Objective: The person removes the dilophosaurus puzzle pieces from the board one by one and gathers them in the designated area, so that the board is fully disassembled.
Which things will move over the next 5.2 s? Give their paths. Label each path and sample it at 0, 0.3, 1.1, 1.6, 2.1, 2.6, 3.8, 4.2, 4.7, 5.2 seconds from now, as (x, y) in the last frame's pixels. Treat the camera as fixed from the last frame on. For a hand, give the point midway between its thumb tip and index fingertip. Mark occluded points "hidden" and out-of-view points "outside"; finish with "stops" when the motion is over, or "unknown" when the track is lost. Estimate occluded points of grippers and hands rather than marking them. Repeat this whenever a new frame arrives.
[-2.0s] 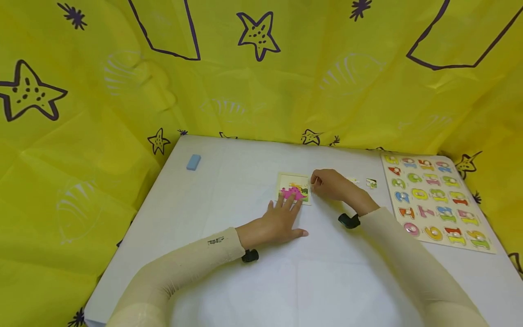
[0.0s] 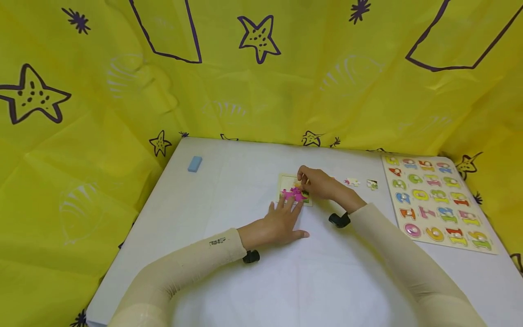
pink and yellow puzzle center piece: (297, 189) (299, 185) (355, 182) (354, 195) stops
right hand: (304, 185) (307, 181) (365, 178) (360, 190) (359, 194) (351, 189) (310, 191) stops

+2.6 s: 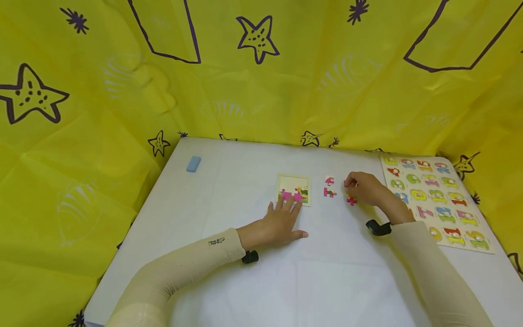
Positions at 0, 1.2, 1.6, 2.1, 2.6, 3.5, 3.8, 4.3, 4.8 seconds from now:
green and orange puzzle edge piece: (302, 191) (302, 190) (303, 190) (303, 190) (303, 189) (367, 188) (370, 200) stops
right hand: (350, 189) (309, 191) (309, 190) (309, 189) (310, 188) (376, 185) (381, 198) (379, 197) (375, 193)

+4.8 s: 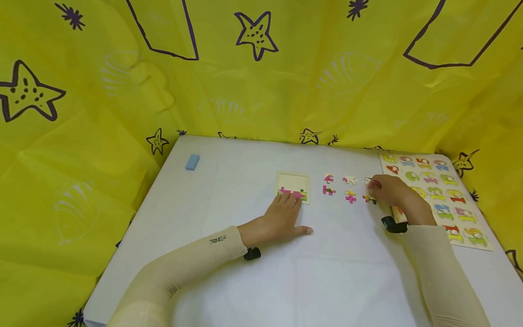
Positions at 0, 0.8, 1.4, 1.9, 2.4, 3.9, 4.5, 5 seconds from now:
pink and lime puzzle corner piece: (283, 192) (283, 192) (283, 192) (283, 193) (283, 192) (283, 192) (306, 183) (325, 206)
right hand: (374, 191) (323, 191) (296, 187) (290, 186) (289, 187) (286, 188) (310, 179) (329, 200)

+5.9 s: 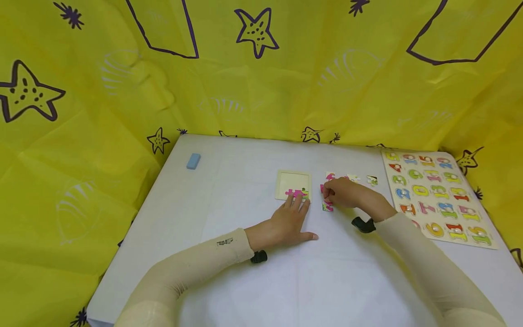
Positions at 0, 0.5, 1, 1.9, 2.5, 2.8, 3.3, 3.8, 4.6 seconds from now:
right hand: (331, 200) (331, 201) (330, 198) (297, 185) (300, 187) (300, 186) (298, 187) stops

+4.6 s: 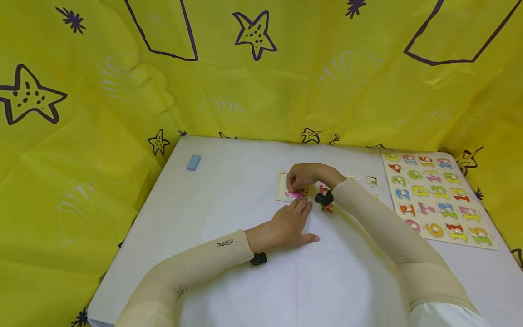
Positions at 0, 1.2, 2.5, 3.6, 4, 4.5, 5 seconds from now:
mostly pink puzzle edge piece: (294, 194) (330, 192) (353, 216) stops
right hand: (297, 191) (335, 189) (353, 210) (311, 190) stops

